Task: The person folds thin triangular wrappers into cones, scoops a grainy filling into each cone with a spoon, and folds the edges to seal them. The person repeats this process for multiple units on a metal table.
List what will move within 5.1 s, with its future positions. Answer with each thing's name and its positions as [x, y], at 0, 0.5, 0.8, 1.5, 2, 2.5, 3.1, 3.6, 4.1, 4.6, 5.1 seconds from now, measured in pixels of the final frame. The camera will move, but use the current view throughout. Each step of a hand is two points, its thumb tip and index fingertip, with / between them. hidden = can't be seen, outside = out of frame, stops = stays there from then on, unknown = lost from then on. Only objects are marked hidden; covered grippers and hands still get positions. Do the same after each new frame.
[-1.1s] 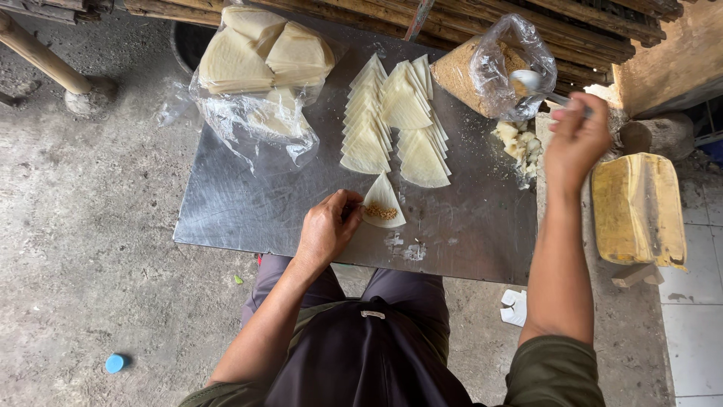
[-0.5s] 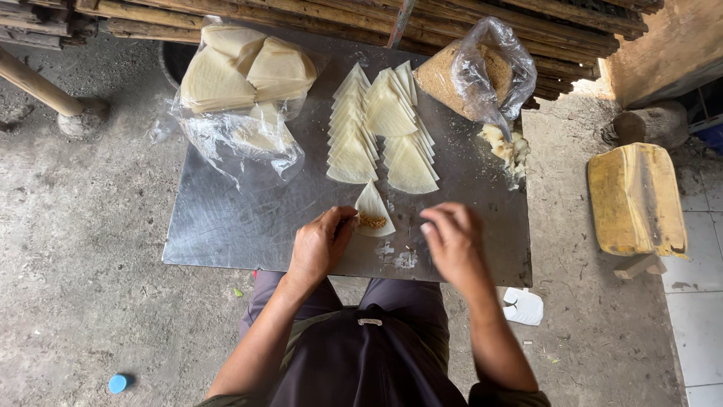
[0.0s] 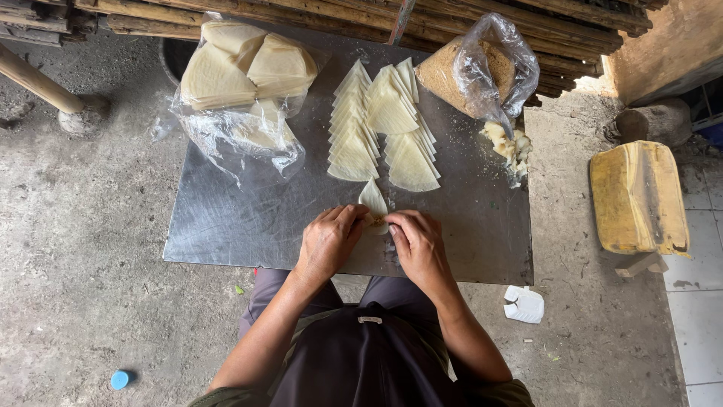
triangular wrapper with filling: [374, 209] [372, 205] [373, 204] [373, 203] [372, 210] [367, 220] stops
left hand: [365, 221]/[363, 212] [362, 225]/[365, 216] [362, 225]/[365, 215] [367, 232]/[367, 215] [362, 235]/[367, 220] [362, 241]/[362, 234] [363, 233]/[356, 224] [363, 247]/[366, 234] [357, 245]/[358, 234] [358, 241]/[360, 234] [360, 234]/[359, 227]
right hand: [392, 226]/[390, 216] [380, 225]/[381, 211] [379, 228]/[378, 219] [382, 229]/[380, 218] [382, 230]/[378, 222] [381, 237]/[376, 227] [379, 234]/[377, 225] [376, 240]/[373, 232] [371, 251]/[373, 240] [371, 247]/[374, 240] [370, 243]/[374, 235]

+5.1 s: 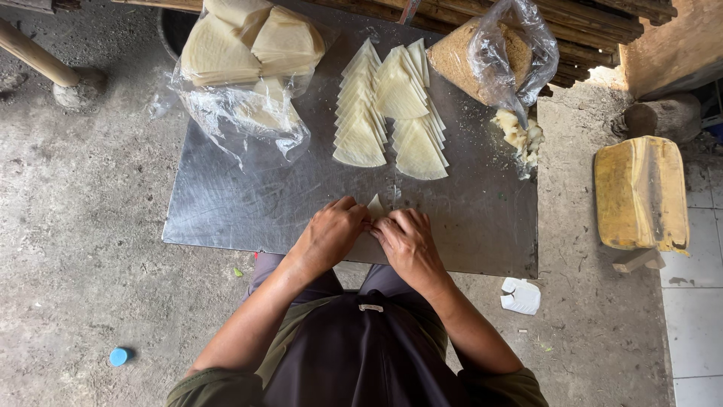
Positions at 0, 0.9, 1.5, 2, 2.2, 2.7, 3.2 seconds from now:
triangular wrapper with filling: [375, 213] [375, 210] [373, 208] [371, 202] [372, 199] [376, 198] [386, 241]
left hand: [364, 225]/[363, 217] [367, 225]/[361, 212] [365, 213]/[361, 201] [353, 211]/[364, 192] [353, 205]/[365, 187] [354, 204]/[366, 186] [370, 229]/[370, 216]
right hand: [374, 234]/[377, 226] [380, 228]/[380, 216] [385, 218]/[382, 205] [389, 217]/[383, 189] [390, 211]/[382, 184] [377, 211]/[380, 185] [389, 248]/[395, 240]

